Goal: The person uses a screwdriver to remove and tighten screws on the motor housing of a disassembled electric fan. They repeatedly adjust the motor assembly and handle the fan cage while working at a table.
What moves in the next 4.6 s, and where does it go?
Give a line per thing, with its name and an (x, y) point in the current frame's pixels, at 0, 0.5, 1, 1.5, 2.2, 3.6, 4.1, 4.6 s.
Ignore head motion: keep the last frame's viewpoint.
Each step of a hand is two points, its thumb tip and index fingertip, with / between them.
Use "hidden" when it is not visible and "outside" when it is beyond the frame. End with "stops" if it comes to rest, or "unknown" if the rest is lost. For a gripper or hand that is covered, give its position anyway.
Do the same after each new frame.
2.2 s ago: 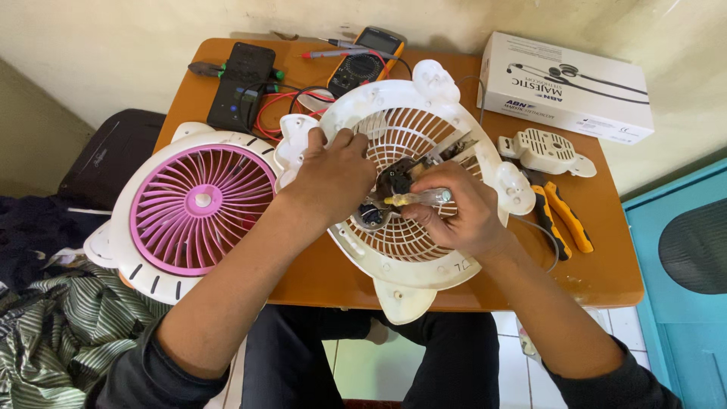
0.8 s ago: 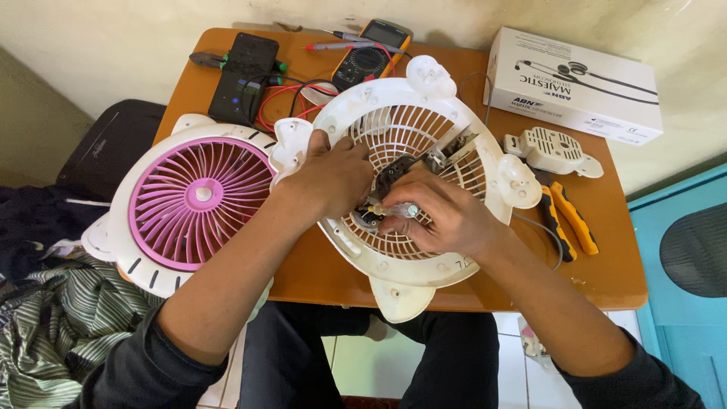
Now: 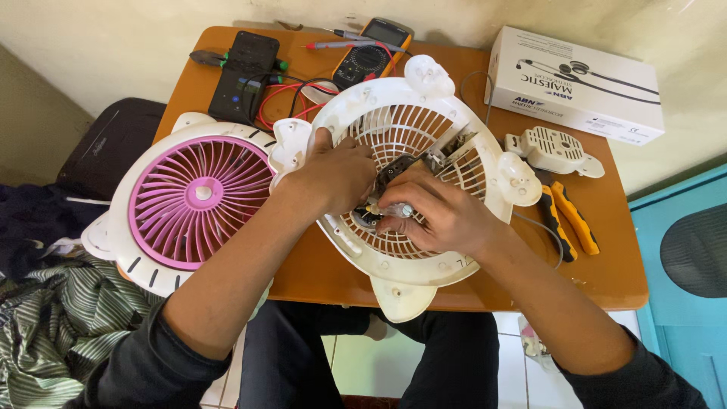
clear and yellow screwdriver: (391, 210) (385, 210) (380, 200) (374, 195) (367, 186) (364, 187) (350, 196) (351, 199)
left hand: (355, 198)/(360, 190) (361, 200)/(362, 194) (348, 200)/(353, 201) (340, 208)/(351, 202) (334, 217)/(344, 195) (337, 218)/(352, 195) (338, 221)/(360, 199) (333, 215)/(350, 205)
right hand: (384, 226)/(387, 204) (380, 229)/(381, 204) (387, 210)/(379, 184) (397, 196)/(366, 177) (380, 184)/(377, 169) (374, 194)/(375, 177) (359, 212)/(353, 191) (366, 203)/(364, 198)

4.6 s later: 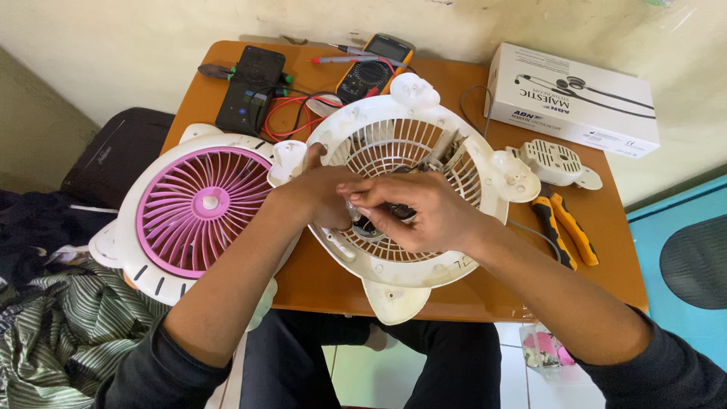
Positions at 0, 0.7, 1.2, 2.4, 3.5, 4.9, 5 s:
clear and yellow screwdriver: (353, 209) (354, 202) (351, 210) (354, 205) (386, 216) (417, 208) (433, 199)
left hand: (335, 225)/(351, 214) (329, 205)/(308, 147) (342, 224)/(347, 184) (340, 230)/(346, 215) (359, 246)/(367, 219) (359, 235)/(368, 234) (353, 228)/(360, 229)
right hand: (368, 213)/(367, 208) (360, 208)/(370, 198) (350, 227)/(361, 212) (355, 219)/(366, 209) (382, 232)/(382, 205) (412, 192)/(416, 173) (422, 187)/(416, 173)

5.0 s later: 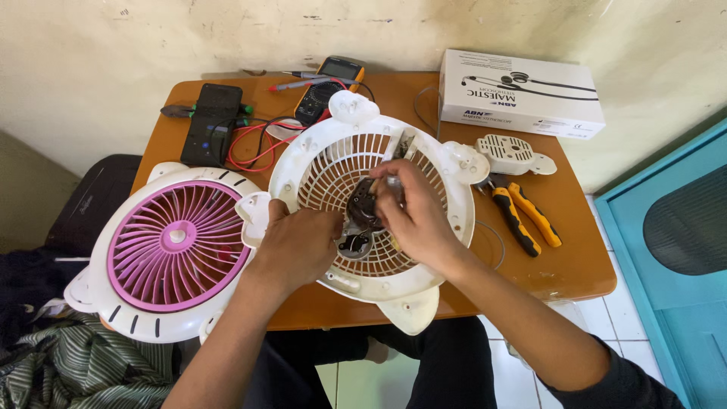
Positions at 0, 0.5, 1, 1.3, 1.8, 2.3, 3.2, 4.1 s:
clear and yellow screwdriver: (393, 204) (387, 203) (384, 200) (382, 200) stops
left hand: (322, 241)/(331, 241) (322, 235)/(328, 223) (323, 240)/(332, 235) (322, 240)/(334, 240) (323, 246)/(326, 250) (324, 251)/(324, 253) (322, 249)/(327, 245) (323, 255)/(341, 245)
right hand: (380, 194)/(374, 181) (360, 261)/(351, 233) (358, 260)/(352, 231) (357, 259)/(352, 231) (356, 254)/(353, 236) (357, 256)/(352, 235) (360, 255)/(350, 232) (359, 256)/(348, 225)

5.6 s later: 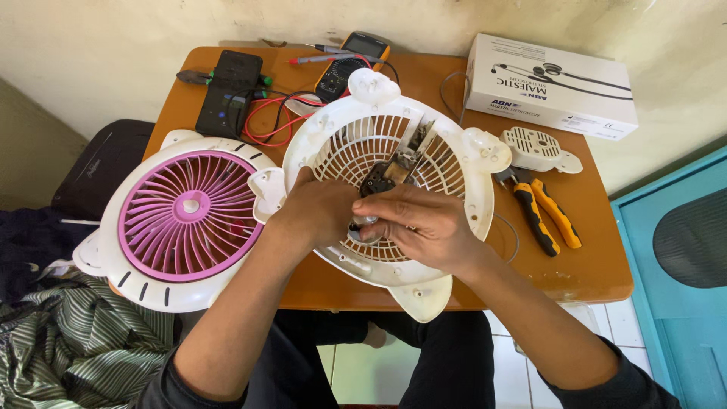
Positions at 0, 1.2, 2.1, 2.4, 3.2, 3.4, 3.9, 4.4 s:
clear and yellow screwdriver: (365, 220) (365, 215) (366, 211) (367, 208) (355, 215) (348, 215) stops
left hand: (339, 220)/(345, 219) (339, 219)/(346, 216) (342, 221)/(355, 214) (338, 222)/(358, 212) (345, 237)/(349, 221) (336, 230)/(348, 221) (334, 237)/(338, 223) (339, 226)/(342, 210)
right hand: (378, 222)/(360, 207) (372, 218)/(361, 197) (366, 218)/(360, 190) (365, 217)/(362, 187) (352, 235)/(349, 217) (355, 228)/(344, 214) (357, 211)/(353, 199) (350, 215)/(354, 202)

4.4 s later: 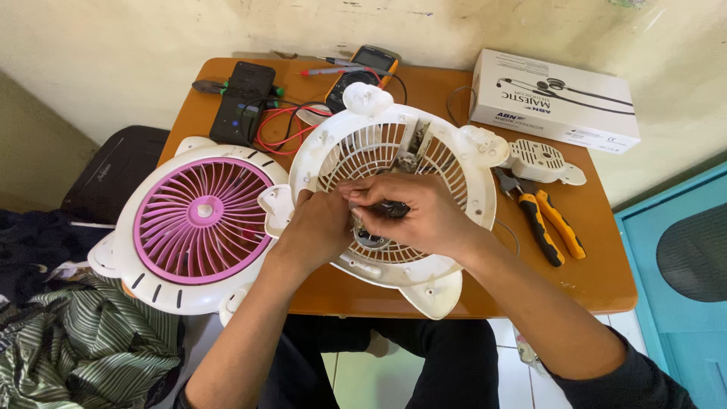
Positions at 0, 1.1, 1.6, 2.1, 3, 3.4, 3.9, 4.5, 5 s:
white rear fan cage with motor: (392, 197) (391, 195) (388, 196) (389, 196) (381, 200) (361, 184) stops
clear and yellow screwdriver: (354, 211) (359, 212) (353, 213) (360, 215) (397, 196) (529, 236) (637, 360) (630, 368) (625, 363)
left hand: (344, 228)/(347, 212) (348, 225)/(351, 212) (343, 227)/(352, 217) (342, 229)/(356, 208) (359, 211)/(358, 201) (476, 273)/(483, 250) (587, 358)/(597, 347) (581, 353)/(599, 341) (582, 351)/(596, 342)
right hand: (356, 217)/(361, 204) (347, 222)/(361, 211) (355, 233)/(362, 219) (349, 219)/(364, 211) (404, 204)/(412, 176) (558, 246)/(588, 212) (660, 364)/(685, 353) (644, 378)/(674, 367) (639, 373)/(670, 363)

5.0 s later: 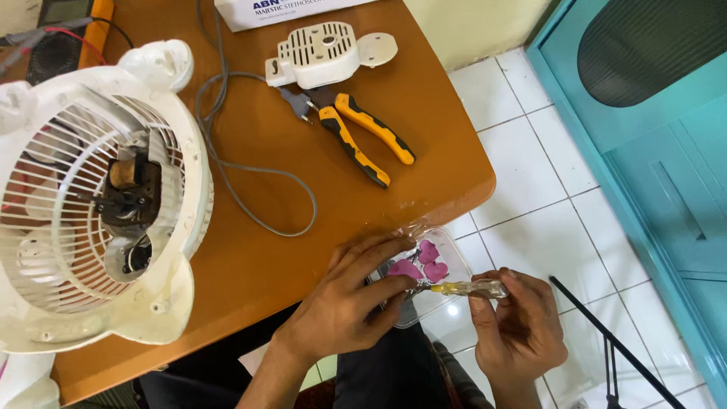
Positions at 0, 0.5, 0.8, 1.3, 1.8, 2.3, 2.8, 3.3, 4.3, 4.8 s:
clear and yellow screwdriver: (460, 289) (490, 282) (496, 280) (492, 281) (489, 291) (503, 285) (496, 291) (488, 287) (496, 286) (484, 289)
left hand: (401, 300)/(407, 287) (406, 305)/(410, 280) (417, 313)/(403, 290) (411, 300)/(400, 289) (406, 310)/(393, 304) (403, 303)/(418, 290) (401, 298)/(404, 284) stops
right hand: (477, 293)/(504, 271) (530, 288)/(546, 264) (541, 284)/(551, 258) (535, 286)/(547, 261) (523, 290)/(542, 274) (547, 277)/(552, 270) (542, 300)/(559, 285) (532, 296)/(554, 276) (540, 296)/(558, 272) (522, 294)/(533, 274)

